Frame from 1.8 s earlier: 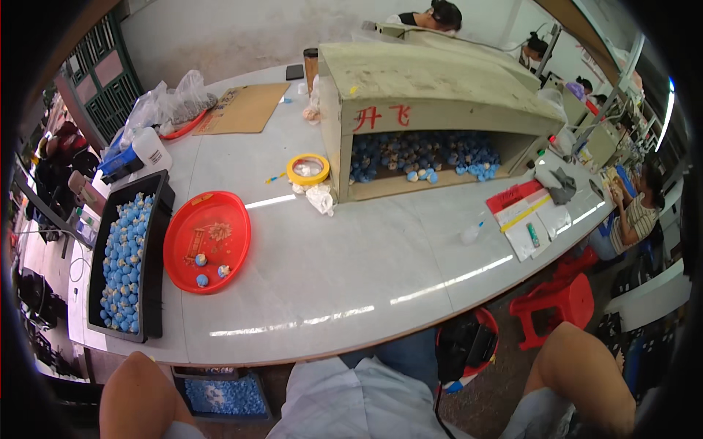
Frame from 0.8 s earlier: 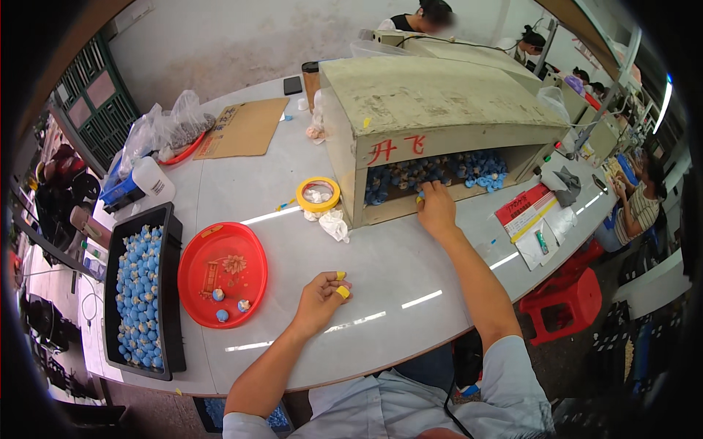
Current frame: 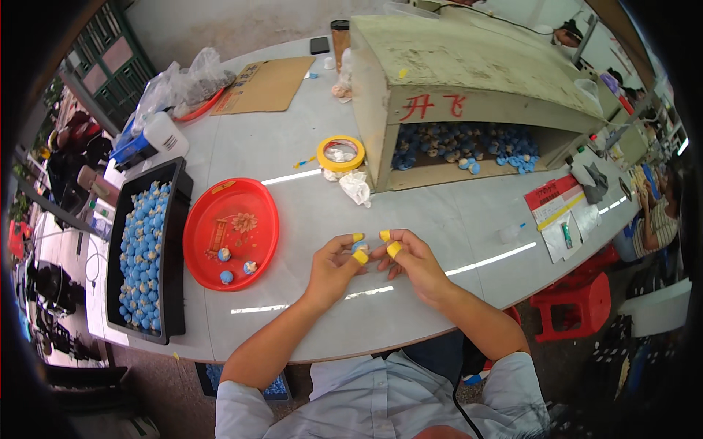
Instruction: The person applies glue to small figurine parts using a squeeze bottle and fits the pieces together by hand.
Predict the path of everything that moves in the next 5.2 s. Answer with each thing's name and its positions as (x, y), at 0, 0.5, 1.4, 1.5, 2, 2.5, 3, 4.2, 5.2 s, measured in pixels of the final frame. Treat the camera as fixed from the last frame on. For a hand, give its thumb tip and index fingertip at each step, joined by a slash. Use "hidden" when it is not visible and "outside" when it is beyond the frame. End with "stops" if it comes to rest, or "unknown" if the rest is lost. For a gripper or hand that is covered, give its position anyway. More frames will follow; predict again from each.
blue and cream figurine head: (361, 251) (369, 269) (376, 285) (376, 285) (375, 283) (374, 282) (373, 281) (373, 272) (374, 274)
glue squeeze bottle with blue tip: (509, 233) (507, 228) (414, 296) (412, 296) (408, 296) (408, 297) (408, 298) (423, 294) (420, 293)
left hand: (364, 253)/(362, 236) (369, 276)/(372, 259) (372, 293)/(380, 280) (372, 293)/(380, 280) (370, 291)/(378, 277) (371, 286)/(377, 276) (371, 285)/(377, 277) (368, 279)/(371, 263) (373, 285)/(375, 266)
right hand: (392, 245)/(385, 237) (498, 230)/(516, 221) (408, 298)/(414, 284) (405, 298)/(411, 285) (399, 299)/(408, 287) (398, 299)/(409, 289) (400, 301)/(410, 290) (416, 294)/(426, 284) (412, 293)/(421, 280)

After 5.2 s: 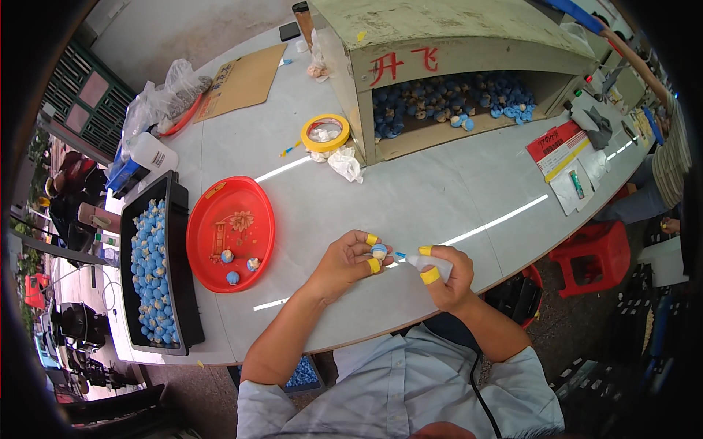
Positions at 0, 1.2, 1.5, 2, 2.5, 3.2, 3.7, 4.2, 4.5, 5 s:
blue and cream figurine head: (379, 251) (381, 253) (380, 249) (380, 246) (379, 244) (377, 243) (377, 243) (373, 232) (376, 231) (379, 234)
glue squeeze bottle with blue tip: (429, 266) (521, 195) stops
small blue figurine cap piece: hidden hidden hidden hidden (442, 158) (431, 172) (428, 174) (380, 227) (383, 226) (381, 232)
right hand: (421, 266)/(429, 251) (520, 195)/(535, 189) (492, 199)/(497, 188) (402, 135)/(397, 119) (450, 156)/(441, 147) (440, 176)/(438, 164) (435, 178)/(433, 169) (385, 231)/(384, 219) (387, 229)/(386, 216) (389, 235)/(387, 223)

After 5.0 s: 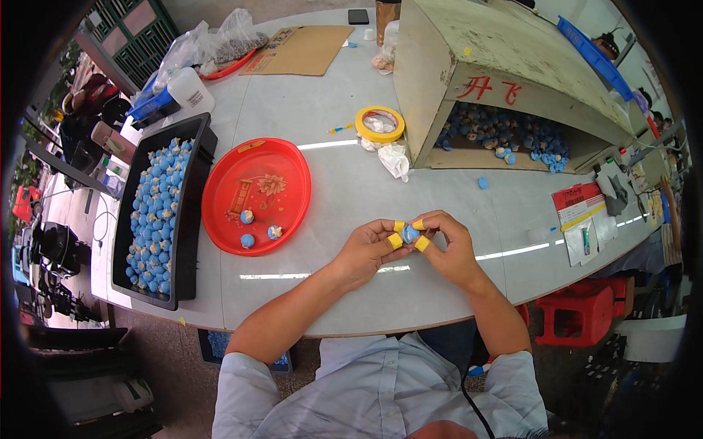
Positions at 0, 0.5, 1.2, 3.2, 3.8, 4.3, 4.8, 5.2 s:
blue and cream figurine head: (409, 235) (409, 235) (411, 236) (381, 229) (382, 234) (383, 237) (396, 239) (395, 241)
left hand: (400, 236)/(407, 228) (402, 238)/(408, 229) (403, 238)/(409, 229) (378, 221)/(380, 225) (377, 224)/(382, 227) (380, 226)/(385, 232) (390, 230)/(395, 232) (390, 230)/(396, 234)
right hand: (419, 238)/(421, 226) (421, 239)/(422, 227) (422, 240)/(423, 228) (384, 211)/(390, 226) (388, 216)/(393, 228) (392, 219)/(397, 233) (401, 221)/(407, 235) (400, 221)/(407, 236)

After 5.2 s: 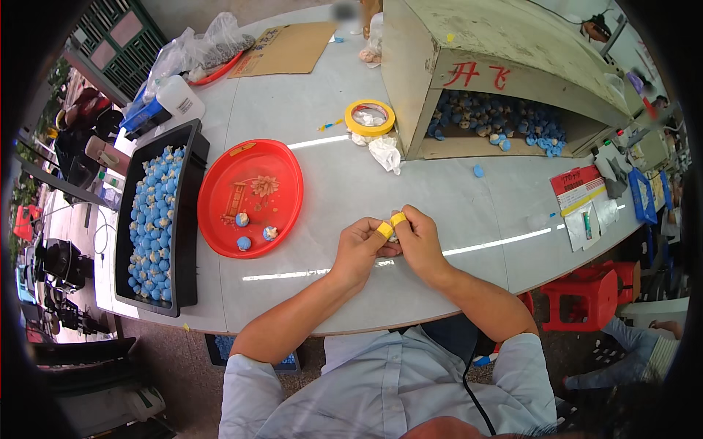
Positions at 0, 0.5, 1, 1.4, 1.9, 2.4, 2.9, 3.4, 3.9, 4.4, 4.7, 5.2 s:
blue and cream figurine head: (392, 235) (391, 231) (391, 228) (383, 212) (388, 210) (386, 221) (385, 221) (387, 220) stops
small blue figurine cap piece: hidden (392, 228) (392, 226) (384, 210) (388, 209) (386, 220) (385, 220) (387, 219) stops
left hand: (387, 224)/(392, 228) (385, 222)/(391, 226) (385, 220)/(391, 223) (382, 211)/(385, 208) (379, 209)/(383, 199) (381, 223)/(382, 217) stops
right hand: (396, 215)/(404, 229) (396, 212)/(404, 229) (395, 210)/(407, 227) (402, 208)/(403, 213) (398, 210)/(395, 205) (395, 223)/(392, 218) (398, 224)/(392, 218) (398, 221)/(394, 218) (400, 223)/(398, 219) stops

